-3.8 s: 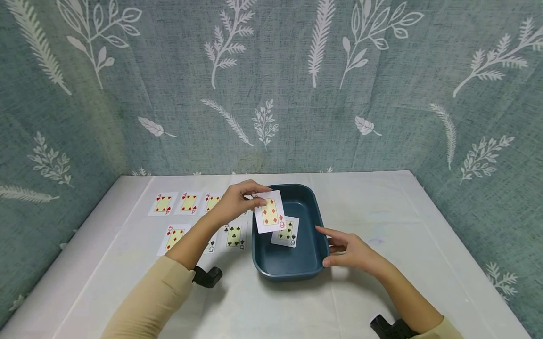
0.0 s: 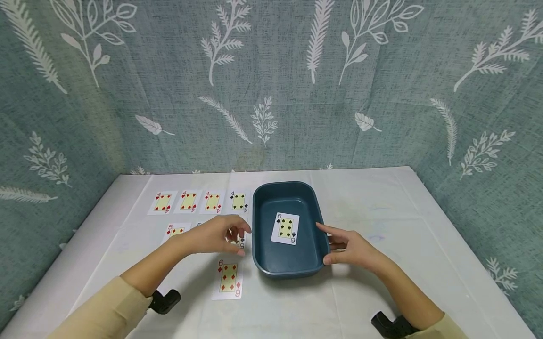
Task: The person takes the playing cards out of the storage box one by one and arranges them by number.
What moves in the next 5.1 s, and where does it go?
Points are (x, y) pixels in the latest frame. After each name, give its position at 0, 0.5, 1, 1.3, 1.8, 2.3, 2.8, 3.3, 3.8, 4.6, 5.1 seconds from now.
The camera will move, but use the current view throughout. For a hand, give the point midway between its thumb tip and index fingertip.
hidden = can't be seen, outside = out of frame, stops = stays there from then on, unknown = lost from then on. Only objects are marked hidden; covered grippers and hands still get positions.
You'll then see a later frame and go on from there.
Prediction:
six of spades playing card: (285, 228) (285, 228) (285, 228) (285, 228) (285, 228) (284, 231) (284, 232) (287, 226) (290, 221) (282, 234) (271, 248)
left hand: (241, 243) (261, 227) (273, 218) (278, 217) (280, 220) (277, 225) (278, 222) (282, 213) (282, 206) (273, 217) (264, 231)

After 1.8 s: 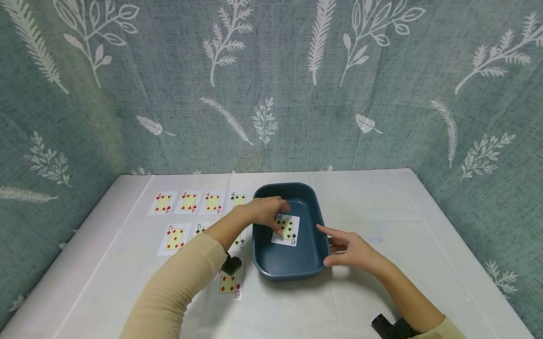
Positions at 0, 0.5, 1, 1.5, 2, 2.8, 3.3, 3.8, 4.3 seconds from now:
six of spades playing card: (286, 230) (285, 232) (285, 233) (288, 227) (291, 222) (282, 235) (272, 249) (249, 255) (230, 260)
left hand: (280, 221) (278, 226) (278, 223) (283, 214) (283, 207) (274, 218) (264, 232) (242, 238) (223, 243)

